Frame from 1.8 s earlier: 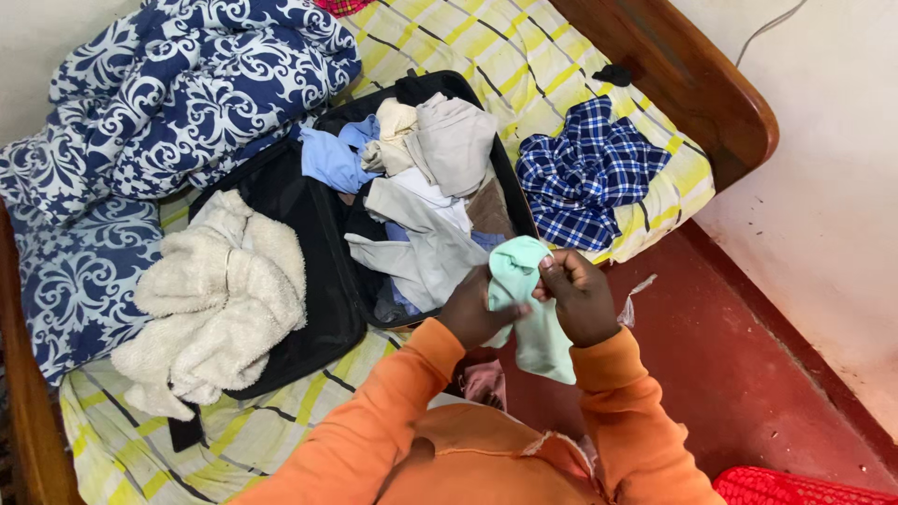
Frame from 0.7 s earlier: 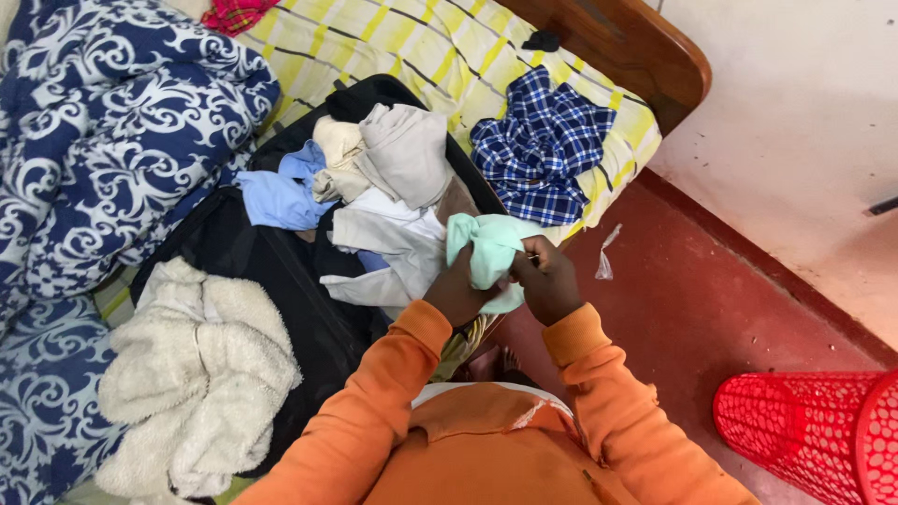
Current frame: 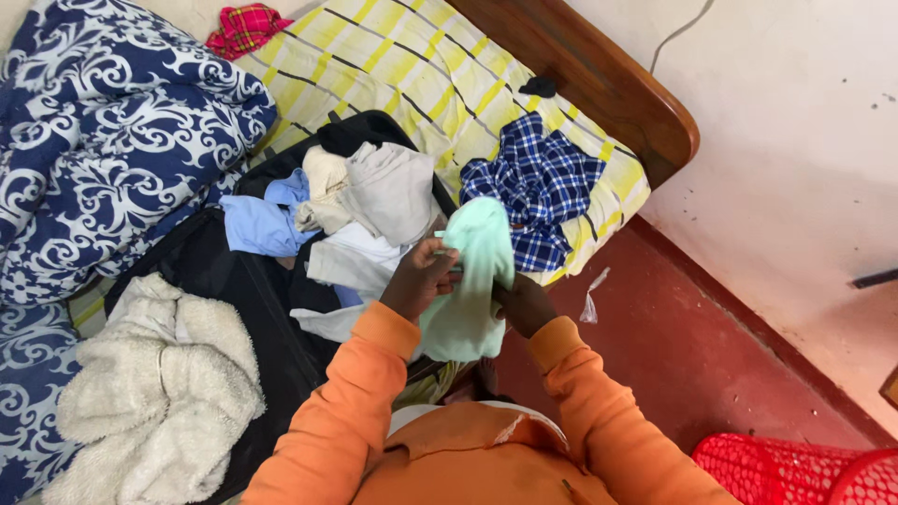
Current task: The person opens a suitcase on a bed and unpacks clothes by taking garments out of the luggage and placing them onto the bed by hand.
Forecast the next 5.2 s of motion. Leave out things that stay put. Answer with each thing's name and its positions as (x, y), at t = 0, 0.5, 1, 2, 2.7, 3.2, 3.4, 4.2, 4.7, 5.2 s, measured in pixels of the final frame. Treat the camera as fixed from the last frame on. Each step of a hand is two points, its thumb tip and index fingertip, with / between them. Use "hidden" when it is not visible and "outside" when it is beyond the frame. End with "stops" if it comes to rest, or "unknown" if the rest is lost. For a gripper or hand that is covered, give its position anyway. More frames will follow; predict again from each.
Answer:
mint green garment: (470, 278) (515, 237) (494, 234) (517, 180) stops
light gray trousers: (351, 283) (351, 283) (351, 283) (351, 283) (351, 283) (351, 283) (351, 283) (358, 305) (355, 306) (359, 296)
left hand: (452, 250)/(456, 244) (452, 226)/(452, 223) (470, 223)/(470, 223) (368, 233)/(370, 233) (296, 285)/(305, 285) (292, 278)/(289, 274) (288, 263)/(268, 254) (299, 277)/(300, 275) (289, 302)/(289, 299) (316, 304)/(313, 297)
right hand: (489, 288)/(483, 284) (525, 220)/(536, 239) (527, 216)/(542, 230) (503, 226)/(496, 222) (436, 270)/(434, 267) (396, 267)/(401, 265) (394, 272)/(403, 264) (379, 327)/(386, 298) (382, 327)/(389, 294) (382, 298)/(398, 300)

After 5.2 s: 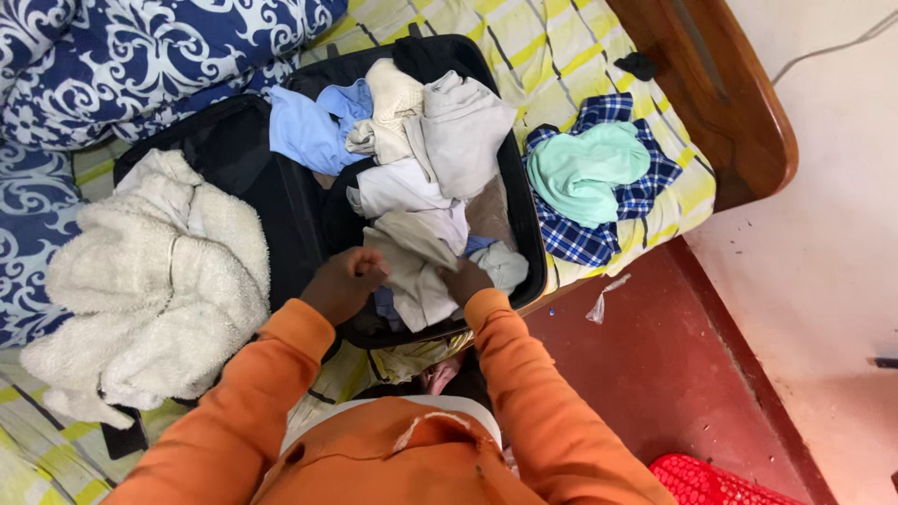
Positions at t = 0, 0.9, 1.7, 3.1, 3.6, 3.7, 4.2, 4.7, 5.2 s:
light gray trousers: (418, 262) (467, 200) (439, 209) (481, 242) (471, 247) (485, 242) (492, 233) (484, 223) (508, 221)
left hand: (387, 269)/(379, 256) (470, 255)/(464, 223) (428, 195)/(400, 165) (500, 258)/(500, 249) (448, 207)/(444, 198) (444, 204)/(432, 193) (456, 202)/(463, 204) (487, 229)/(471, 197) (502, 235)/(488, 209)
right hand: (439, 271)/(452, 275) (483, 211)/(482, 224) (508, 266)/(506, 260) (550, 240)/(546, 222) (523, 280)/(525, 270) (537, 271)/(536, 257) (576, 257)/(572, 242) (579, 258)/(585, 238) (608, 259)/(616, 249)

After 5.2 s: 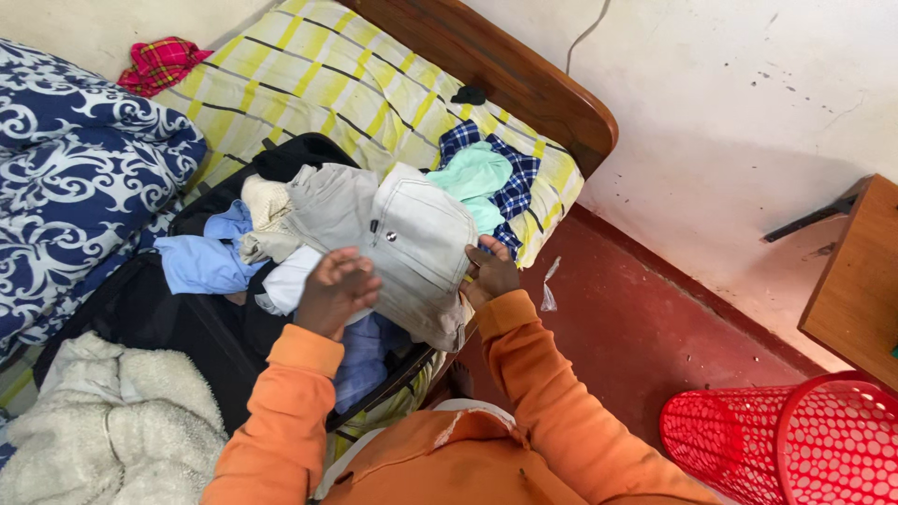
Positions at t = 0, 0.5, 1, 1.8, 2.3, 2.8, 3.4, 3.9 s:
light gray trousers: (418, 255) (392, 240) (386, 243) (399, 273) (453, 221) (487, 196) (505, 161) (479, 159)
left hand: (364, 268)/(352, 252) (424, 297)/(393, 250) (360, 271)/(363, 248) (357, 266)/(338, 241) (449, 262)/(398, 219) (481, 244)/(444, 211) (469, 197)/(445, 186) (437, 198)/(416, 192)
right hand: (468, 248)/(477, 237) (434, 252)/(447, 241) (429, 264)/(449, 230) (452, 251)/(443, 248) (485, 208)/(482, 208) (518, 185)/(519, 190) (530, 136)/(527, 131) (489, 180)/(496, 165)

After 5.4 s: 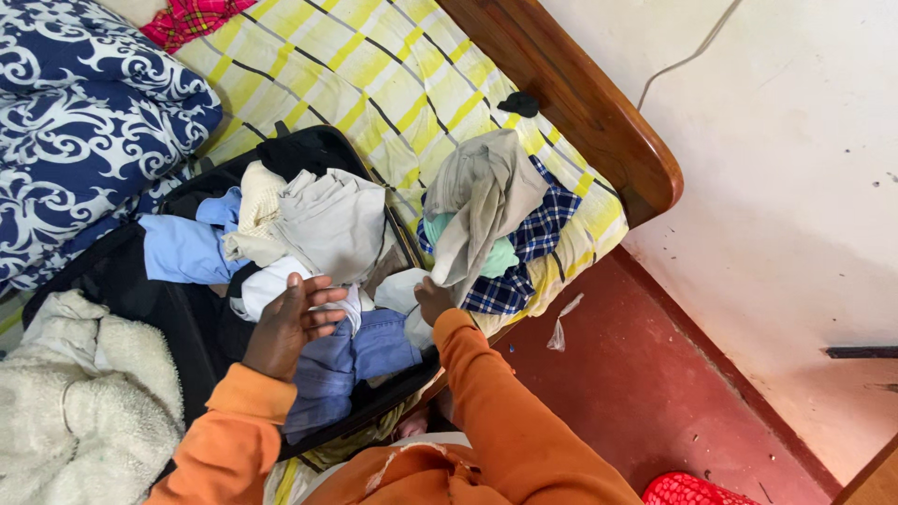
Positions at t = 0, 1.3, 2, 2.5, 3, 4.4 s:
light gray trousers: (477, 208) (482, 210) (477, 221) (509, 210) stops
left hand: (291, 276)/(330, 282) (280, 307)/(317, 311) (310, 314)/(342, 315) (318, 321)/(346, 320) (354, 341)/(365, 326) (358, 408)/(355, 412)
right hand: (411, 285)/(418, 274) (425, 319)/(446, 306) (457, 280)/(462, 280) (462, 251)/(475, 242) (423, 265)/(424, 265) (333, 343)/(347, 332)

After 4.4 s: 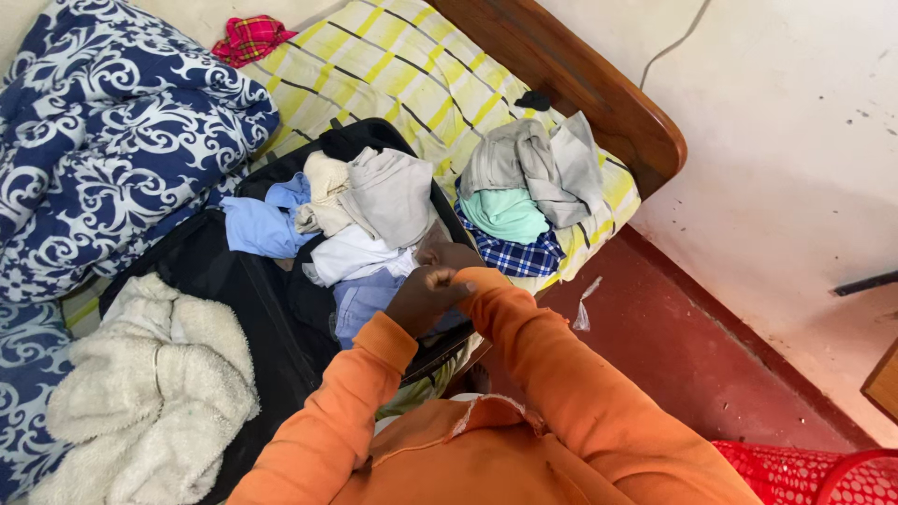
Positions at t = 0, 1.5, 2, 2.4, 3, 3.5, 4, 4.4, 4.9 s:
left hand: (473, 286)/(464, 299) (501, 296)/(489, 276) (519, 291)/(518, 288) (517, 318)/(514, 319) (525, 316)/(505, 322) (516, 332)/(513, 320) (520, 352)/(527, 336) (500, 326)/(494, 313) (507, 341)/(501, 314)
right hand: (423, 268)/(430, 263) (488, 170)/(483, 175) (514, 154)/(505, 157) (502, 170)/(496, 175) (503, 280)/(486, 284) (494, 310)/(501, 309) (472, 297)/(480, 289) (460, 246)/(458, 247) (469, 225)/(465, 228)

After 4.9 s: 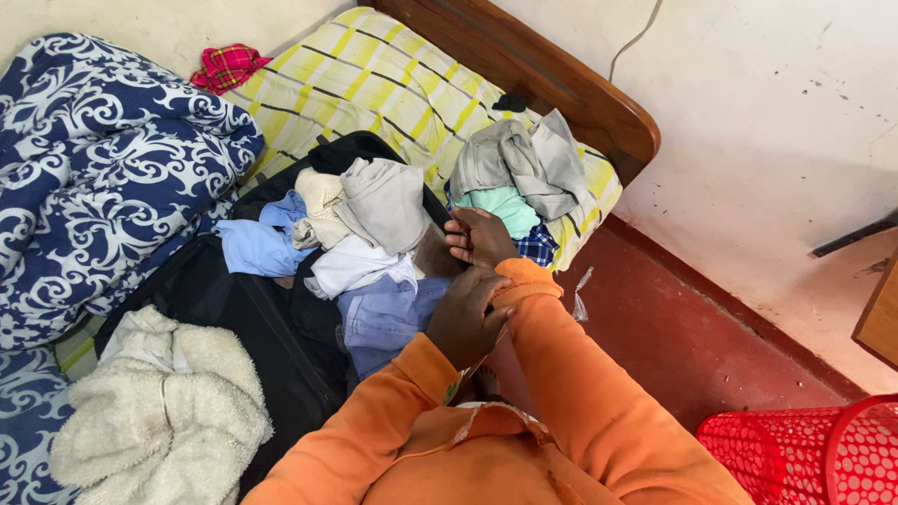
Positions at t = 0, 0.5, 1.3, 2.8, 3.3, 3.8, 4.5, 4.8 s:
left hand: (510, 308)/(501, 283) (492, 320)/(493, 301) (490, 322)/(481, 313) (424, 275)/(416, 270) (401, 269)/(402, 275) (453, 316)/(452, 318) (506, 350)/(498, 336) (507, 349)/(496, 342)
right hand: (458, 209)/(454, 213) (462, 201)/(453, 204) (483, 190)/(476, 196) (460, 229)/(460, 233) (461, 219)/(454, 225) (473, 228)/(467, 235) (451, 225)/(451, 232) (464, 216)/(465, 220)

